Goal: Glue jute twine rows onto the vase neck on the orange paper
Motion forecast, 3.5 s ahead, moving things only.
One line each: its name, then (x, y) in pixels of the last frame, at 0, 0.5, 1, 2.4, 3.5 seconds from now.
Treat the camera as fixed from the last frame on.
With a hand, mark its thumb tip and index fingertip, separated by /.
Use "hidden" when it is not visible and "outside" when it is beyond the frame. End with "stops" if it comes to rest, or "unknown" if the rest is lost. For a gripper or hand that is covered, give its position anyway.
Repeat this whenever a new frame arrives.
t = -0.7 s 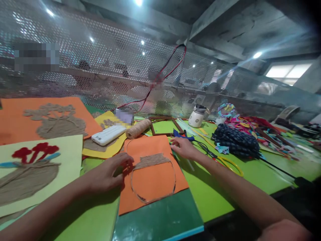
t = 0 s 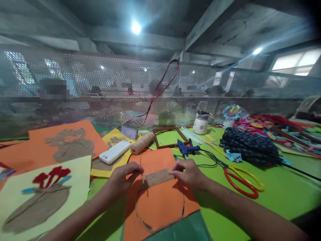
short piece of jute twine: (141, 166) (144, 165) hidden (134, 172) (133, 174)
left hand: (138, 170)/(142, 173) (140, 159)/(144, 161) (150, 166)/(151, 170) (158, 182)/(162, 186) (155, 177)/(160, 183)
right hand: (168, 171)/(174, 174) (171, 166)/(175, 173) (169, 173)/(175, 176) (173, 182)/(159, 183) (165, 200)/(150, 180)

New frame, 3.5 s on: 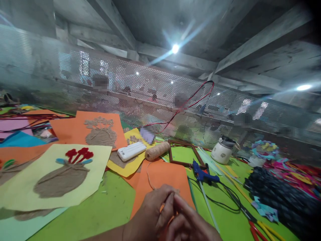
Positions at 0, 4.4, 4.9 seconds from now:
short piece of jute twine: (150, 183) (155, 219) (155, 219)
right hand: (183, 234)/(163, 196) (224, 224)/(215, 202) (227, 223)/(218, 204)

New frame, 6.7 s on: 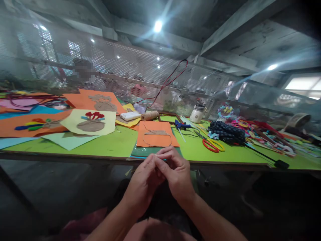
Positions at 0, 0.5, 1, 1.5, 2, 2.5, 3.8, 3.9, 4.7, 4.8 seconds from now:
blue hot glue gun: (181, 125) (181, 125) (181, 125) (181, 125) (178, 124) (183, 120) (156, 128) stops
left hand: (161, 158)/(163, 158) (166, 172)/(160, 195) (181, 183)/(184, 184) (147, 128)/(145, 130) (150, 131)/(148, 133) (146, 124)/(146, 125) (147, 130)/(147, 132) stops
right hand: (156, 160)/(156, 163) (178, 164)/(181, 184) (213, 161)/(212, 163) (185, 127)/(182, 124) (182, 127)/(178, 121) (184, 123)/(182, 119) (156, 129)/(157, 134) (156, 129)/(156, 133) (156, 129)/(159, 135) (156, 130)/(158, 135)

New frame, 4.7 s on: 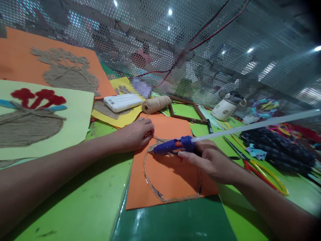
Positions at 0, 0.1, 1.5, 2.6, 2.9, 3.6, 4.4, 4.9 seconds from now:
blue hot glue gun: (175, 146) (174, 146) (182, 146) (185, 145) (181, 145) (194, 142) stops
right hand: (177, 153)/(180, 162) (176, 154)/(178, 161) (182, 154)/(189, 164) (185, 152)/(188, 160) (182, 151)/(187, 162) (193, 148)/(201, 158) (197, 148)/(211, 160) (195, 148)/(210, 160)

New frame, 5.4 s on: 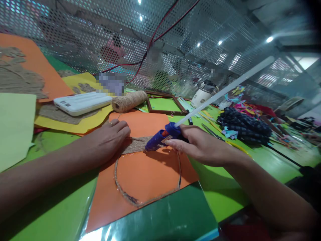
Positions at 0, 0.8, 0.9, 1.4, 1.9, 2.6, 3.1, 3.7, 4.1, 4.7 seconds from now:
blue hot glue gun: (165, 135) (176, 132) (176, 132) (175, 133) (178, 131) (186, 129) (183, 130) (185, 130) stops
right hand: (166, 141)/(177, 151) (176, 138)/(179, 145) (177, 138)/(181, 144) (174, 139)/(179, 145) (178, 137)/(179, 141) (186, 133)/(193, 138) (182, 136)/(193, 141) (184, 137)/(192, 138) (183, 138)/(193, 140) (188, 137)/(197, 140)

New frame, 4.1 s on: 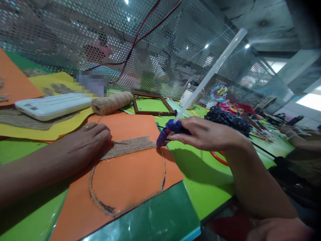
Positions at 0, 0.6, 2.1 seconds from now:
blue hot glue gun: (170, 132) (171, 132) (169, 117)
short piece of jute twine: (113, 142) (112, 141) (111, 128)
left hand: (110, 140)/(103, 150) (111, 140)/(102, 150) (104, 132)/(107, 134)
right hand: (166, 139)/(177, 141) (171, 138)/(180, 140) (172, 120)/(170, 113)

